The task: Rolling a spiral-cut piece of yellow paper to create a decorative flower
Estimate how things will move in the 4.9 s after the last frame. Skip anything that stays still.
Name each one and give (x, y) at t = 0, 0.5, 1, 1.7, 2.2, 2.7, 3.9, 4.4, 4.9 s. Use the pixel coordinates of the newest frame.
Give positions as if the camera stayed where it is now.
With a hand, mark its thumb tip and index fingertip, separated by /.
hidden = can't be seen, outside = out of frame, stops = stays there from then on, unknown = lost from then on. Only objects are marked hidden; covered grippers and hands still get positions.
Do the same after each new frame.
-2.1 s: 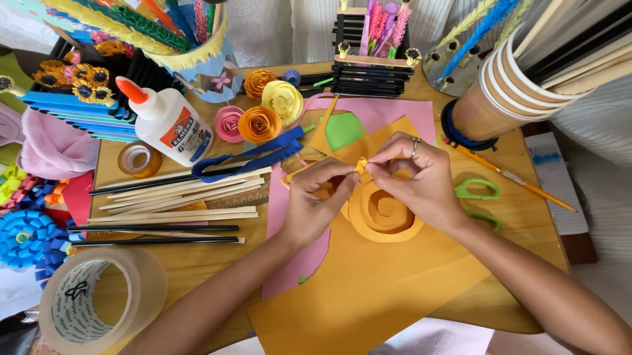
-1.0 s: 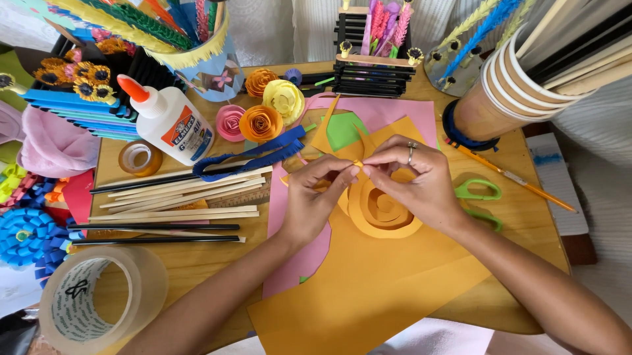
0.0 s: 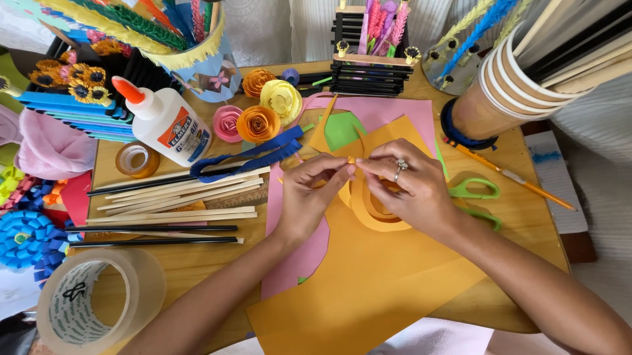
right hand: (369, 165)/(363, 169) (364, 169)/(360, 163) (367, 166)/(365, 167) (364, 168)/(358, 162) (366, 167)/(364, 166) (368, 163)/(361, 162) (366, 164)/(364, 165) (368, 164)/(358, 157) (368, 171)/(365, 164)

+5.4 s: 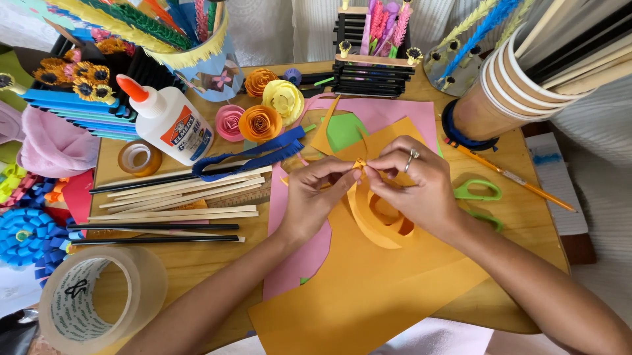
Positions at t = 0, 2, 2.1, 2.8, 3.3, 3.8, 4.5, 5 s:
spiral-cut yellow paper: (379, 212) (382, 211) (377, 207) (372, 211) (369, 209) (364, 216) stops
left hand: (362, 173)/(364, 169) (359, 171)/(361, 164) (350, 171)/(355, 175) (355, 171)/(356, 169) stops
right hand: (368, 167)/(370, 166) outside outside/(436, 321) (359, 174)/(357, 165) (367, 168)/(370, 164) (363, 169)/(366, 163) (362, 172)/(355, 168) (363, 175)/(364, 169)

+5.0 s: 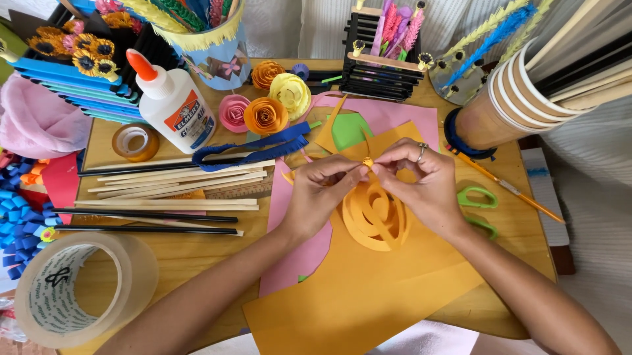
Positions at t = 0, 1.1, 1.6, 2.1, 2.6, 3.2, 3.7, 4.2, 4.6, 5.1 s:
spiral-cut yellow paper: (375, 211) (371, 228) (366, 215) (368, 212) (378, 211) (370, 200) (377, 204) (375, 210) (377, 208) (370, 209)
left hand: (365, 169)/(372, 167) (375, 179)/(381, 179) (366, 170)/(370, 167) (365, 170)/(370, 164) (365, 173)/(369, 163) (361, 165)/(362, 156) (363, 168)/(369, 162) (368, 169)/(369, 170) (369, 172)/(371, 164) (362, 165)/(367, 164)
right hand: (373, 170)/(375, 164) (376, 178)/(367, 171) (375, 171)/(371, 163) (378, 168)/(376, 165) (374, 161)/(376, 161) (389, 158)/(378, 151) (377, 167)/(372, 159) (375, 172)/(377, 167) (375, 163)/(379, 158) (378, 164)/(373, 161)

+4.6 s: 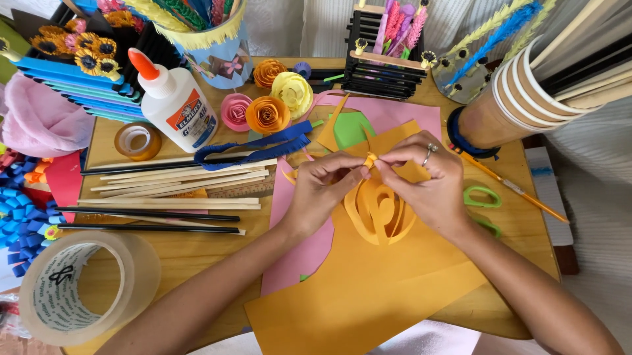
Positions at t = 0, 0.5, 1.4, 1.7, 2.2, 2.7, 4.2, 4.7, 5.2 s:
spiral-cut yellow paper: (378, 206) (372, 208) (377, 203) (379, 204) (376, 198) (378, 200) (380, 196) stops

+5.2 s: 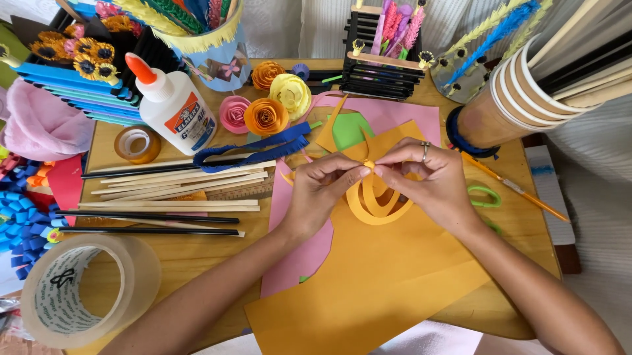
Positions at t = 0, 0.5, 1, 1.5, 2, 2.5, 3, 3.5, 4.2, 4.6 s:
spiral-cut yellow paper: (378, 194) (377, 195) (386, 198) (383, 195) (385, 197) (382, 190) (383, 187) (387, 188) (380, 182) (390, 188)
left hand: (366, 170)/(370, 172) (368, 173)/(373, 168) (375, 179)/(383, 177) (373, 174)/(376, 172) (369, 174)/(371, 169) (371, 172)/(372, 159) (365, 170)/(372, 162) (373, 174)/(377, 167) (367, 171)/(372, 167) (372, 177)/(374, 173)
right hand: (380, 173)/(376, 168) (378, 164)/(377, 162) (383, 179)/(373, 161) (372, 181)/(369, 145) (378, 167)/(380, 162) (378, 164)/(371, 165) (381, 170)/(374, 162) (379, 165)/(380, 158) (378, 168)/(372, 163) (385, 172)/(382, 164)

